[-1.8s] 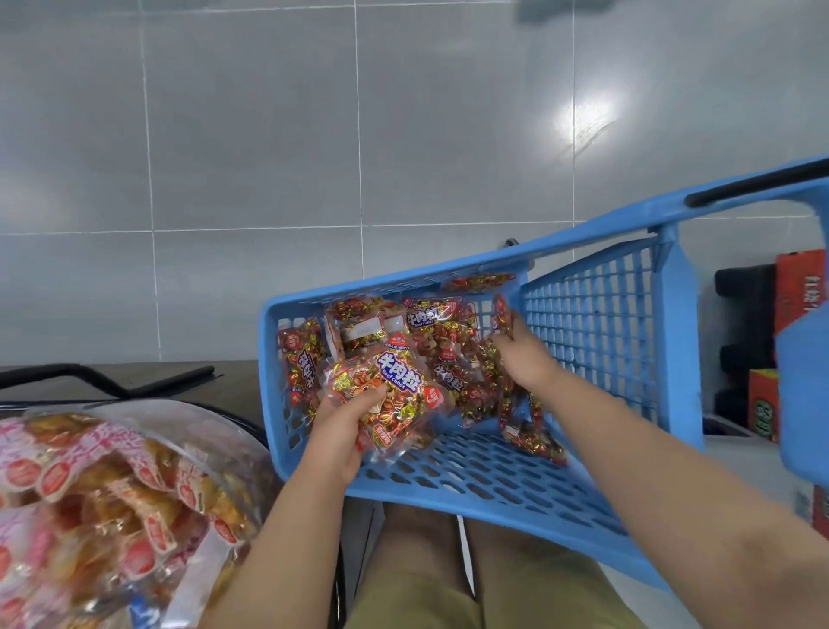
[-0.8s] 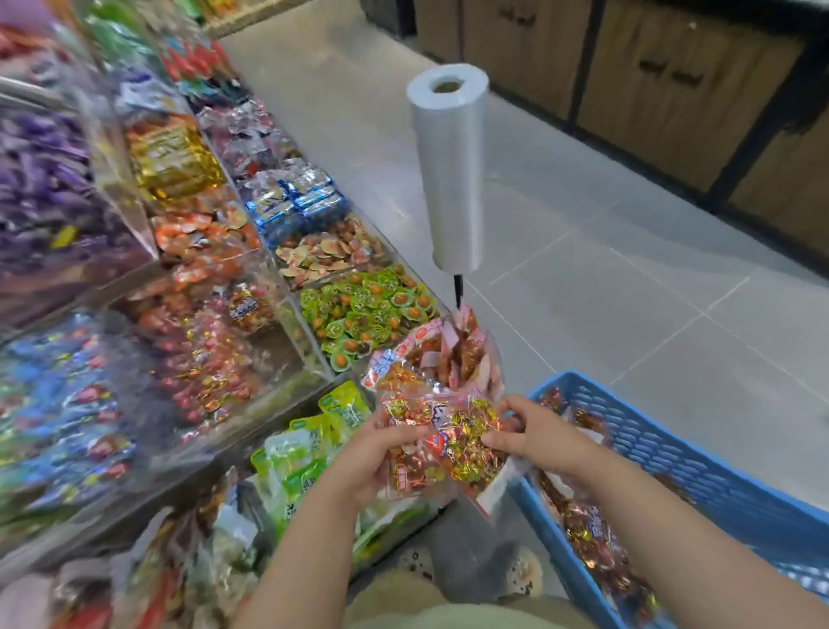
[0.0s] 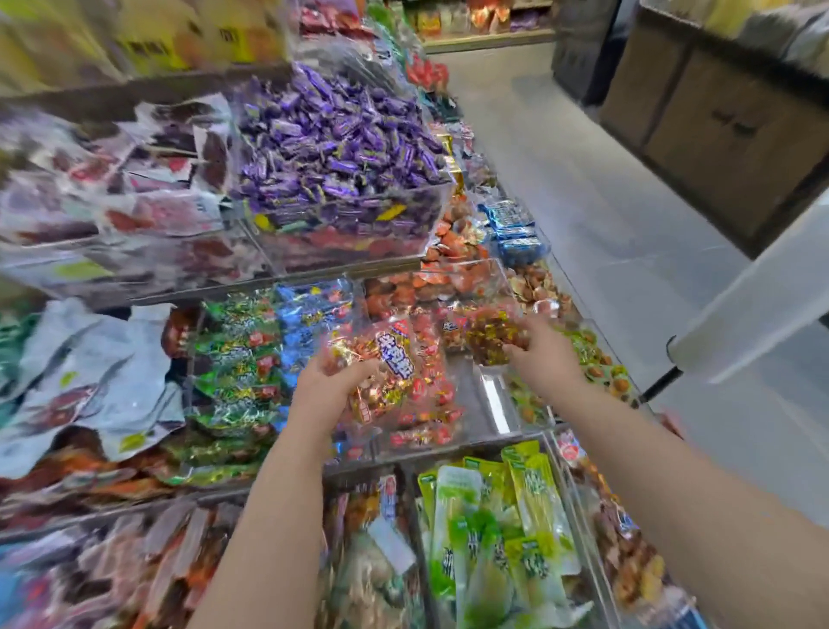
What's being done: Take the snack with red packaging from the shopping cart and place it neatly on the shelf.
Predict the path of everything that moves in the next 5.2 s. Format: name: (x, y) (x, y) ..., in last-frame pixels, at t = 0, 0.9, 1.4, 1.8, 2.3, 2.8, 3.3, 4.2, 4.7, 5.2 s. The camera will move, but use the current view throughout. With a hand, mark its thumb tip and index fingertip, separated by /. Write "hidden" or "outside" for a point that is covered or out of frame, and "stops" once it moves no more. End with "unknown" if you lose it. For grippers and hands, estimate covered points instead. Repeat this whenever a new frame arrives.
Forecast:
red beef snack packet: (499, 333) (464, 326) (456, 319) (461, 319) (460, 320) (462, 323) (461, 319) (461, 312) stops
red beef snack packet: (386, 370) (368, 342) (370, 342) (370, 342) (373, 343) (375, 341) (456, 299) (466, 341) (464, 336) (462, 333)
red beef snack packet: (343, 353) (327, 326) (328, 330) (328, 331) (329, 334) (333, 328) (366, 349) (367, 355) (366, 353) (412, 333)
left hand: (382, 359)/(348, 349) (367, 319)/(336, 322) (368, 329)/(346, 324) (365, 333)/(342, 326) (362, 341)/(347, 334) (371, 332)/(349, 335) (365, 319)/(354, 318) (363, 338)/(361, 339) (363, 336)/(360, 336) (404, 314)/(403, 315)
right hand: (503, 344)/(513, 318) (479, 339)/(475, 344) (470, 326)/(475, 332) (442, 336)/(460, 334) (456, 330)/(460, 322) (461, 346)/(460, 346) (460, 309)/(479, 278) (474, 378)/(475, 370) (461, 355)/(469, 357) (432, 329)/(442, 312)

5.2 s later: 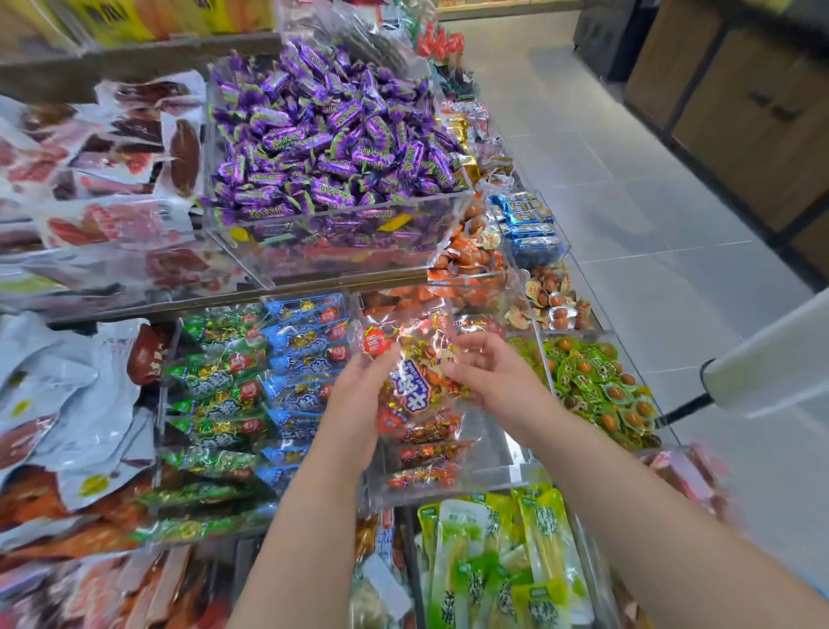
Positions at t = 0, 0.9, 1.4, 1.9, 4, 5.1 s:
red beef snack packet: (414, 370) (478, 374) (466, 373) (466, 368) hidden hidden
left hand: (404, 350)/(405, 346) (385, 390)/(328, 337) (368, 393)/(327, 338) (367, 391)/(328, 337) outside outside
right hand: (438, 366)/(449, 344) (505, 360)/(496, 337) (495, 385)/(475, 359) (494, 391)/(476, 376) outside outside

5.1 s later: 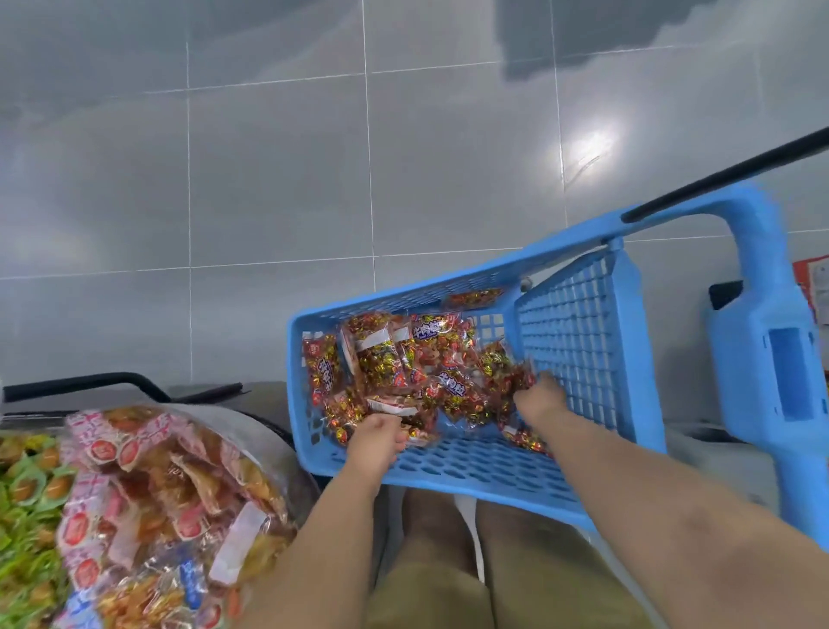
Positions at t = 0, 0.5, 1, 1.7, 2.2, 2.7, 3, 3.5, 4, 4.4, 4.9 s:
red beef snack packet: (516, 386) (521, 365) (443, 384) (402, 399) (383, 368) (352, 397) (353, 401) (312, 424) outside outside outside
red beef snack packet: (490, 363) (490, 363) (494, 366) (500, 370) (434, 387) (403, 404) (404, 408) (371, 425) outside outside outside
red beef snack packet: hidden hidden hidden hidden (495, 348) (489, 353) (493, 351) (457, 364) outside outside outside
left hand: (394, 418)/(400, 425) (418, 388)/(419, 391) (432, 374)/(434, 366) (398, 392)/(391, 375) (417, 371)/(414, 358) (395, 395)/(377, 381) (395, 400)/(379, 385) (359, 417)/(335, 405) outside outside outside
right hand: (520, 395)/(536, 383) (528, 364)/(519, 365) (460, 357)/(459, 361) (521, 376)/(517, 369) (446, 377)/(448, 364) (467, 365)/(507, 344) (483, 367)/(506, 347) (484, 361)/(478, 352) (204, 613)/(176, 571) outside outside

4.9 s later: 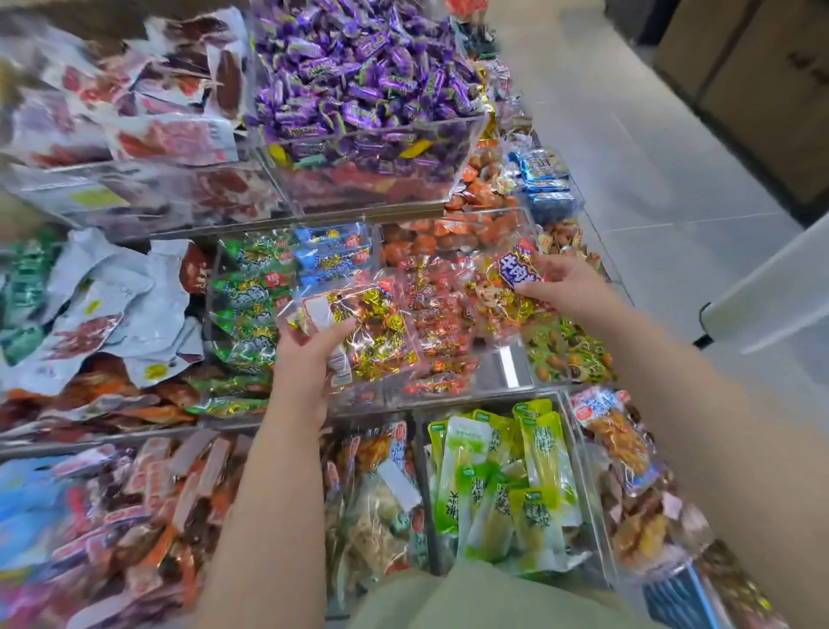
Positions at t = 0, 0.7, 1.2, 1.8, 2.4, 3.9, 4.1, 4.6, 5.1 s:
red beef snack packet: (301, 322) (323, 293) (328, 296) (366, 288) (413, 306) (380, 317) (387, 317) (399, 313) (443, 301)
red beef snack packet: (363, 335) (382, 308) (386, 311) (428, 303) (482, 298) (486, 318) (484, 315) (479, 305) hidden
red beef snack packet: (503, 285) (480, 305) (480, 290) (492, 272) hidden hidden hidden hidden hidden
left hand: (359, 322)/(331, 309) (378, 293)/(351, 286) (382, 297)/(352, 290) (434, 282)/(387, 286) (441, 295)/(404, 289) (381, 297)/(340, 290) (384, 297)/(340, 293) (387, 290)/(367, 298) (432, 302)/(426, 292)
right hand: (510, 285)/(527, 260) (502, 318)/(480, 289) (500, 311)/(471, 269) (471, 284)/(460, 292) (496, 283)/(481, 273) (508, 321)/(481, 310) (501, 345)/(471, 297) (500, 325)/(461, 283) (459, 302)/(455, 271)

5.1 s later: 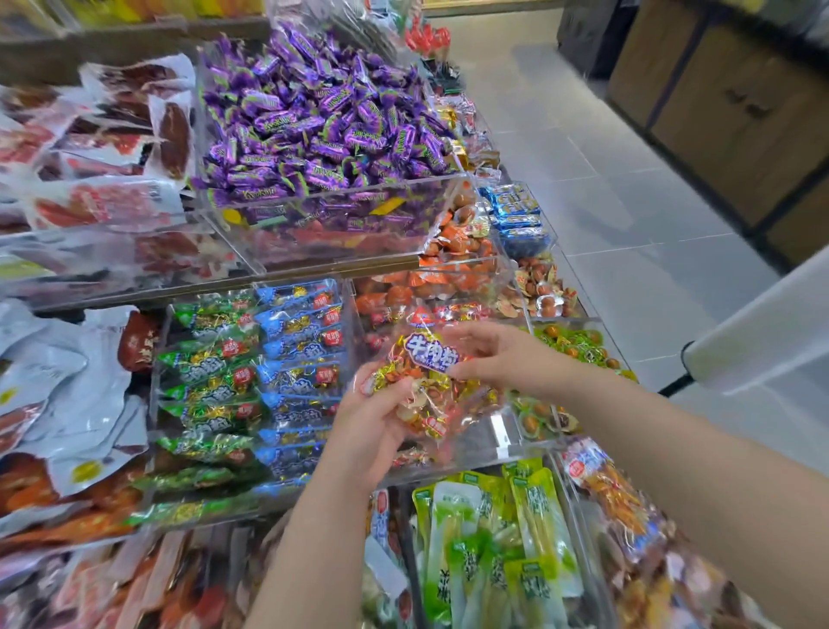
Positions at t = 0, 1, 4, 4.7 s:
red beef snack packet: (425, 376) (466, 378) hidden hidden
left hand: (412, 378)/(404, 365) (362, 385)/(325, 337) outside outside
right hand: (442, 377)/(436, 341) (490, 387)/(448, 351) outside outside

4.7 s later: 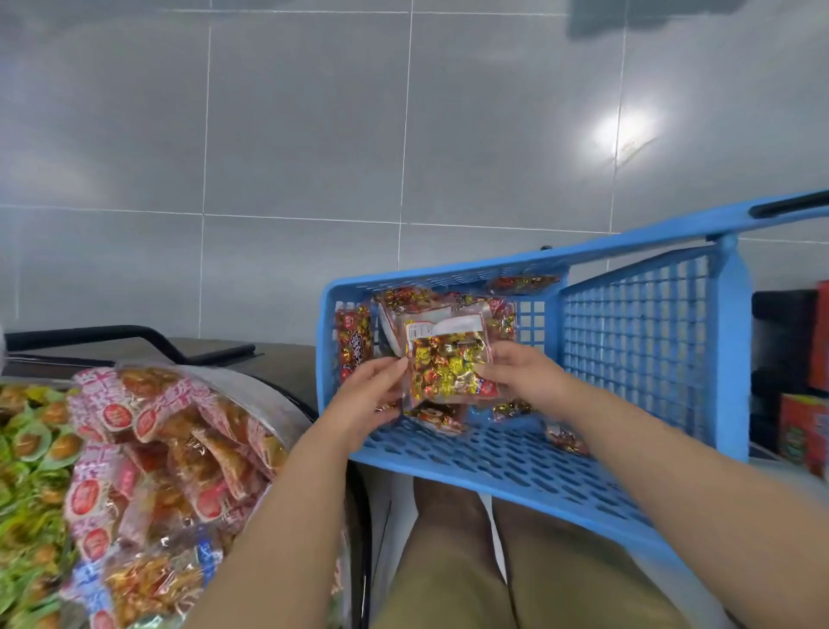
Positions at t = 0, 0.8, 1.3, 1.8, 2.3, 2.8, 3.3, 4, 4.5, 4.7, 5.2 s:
red beef snack packet: (448, 355) (391, 389) (387, 365) (383, 381) (348, 400) (296, 585) hidden hidden outside outside outside
red beef snack packet: hidden (470, 328) (428, 388) (428, 402) (393, 419) (377, 572) outside outside outside outside outside
red beef snack packet: (523, 283) (523, 283) (523, 283) (516, 294) (516, 350) (467, 462) outside outside outside outside outside
left hand: (410, 363)/(407, 364) (378, 376)/(374, 366) (426, 379)/(408, 355) (426, 394)/(410, 377) (392, 406)/(379, 389) (378, 590)/(341, 523) outside outside outside outside outside
right hand: (470, 367)/(475, 372) (479, 325)/(490, 312) (448, 366)/(448, 360) (533, 286)/(527, 289) (540, 373)/(543, 362) (529, 510)/(493, 443) outside outside outside outside outside

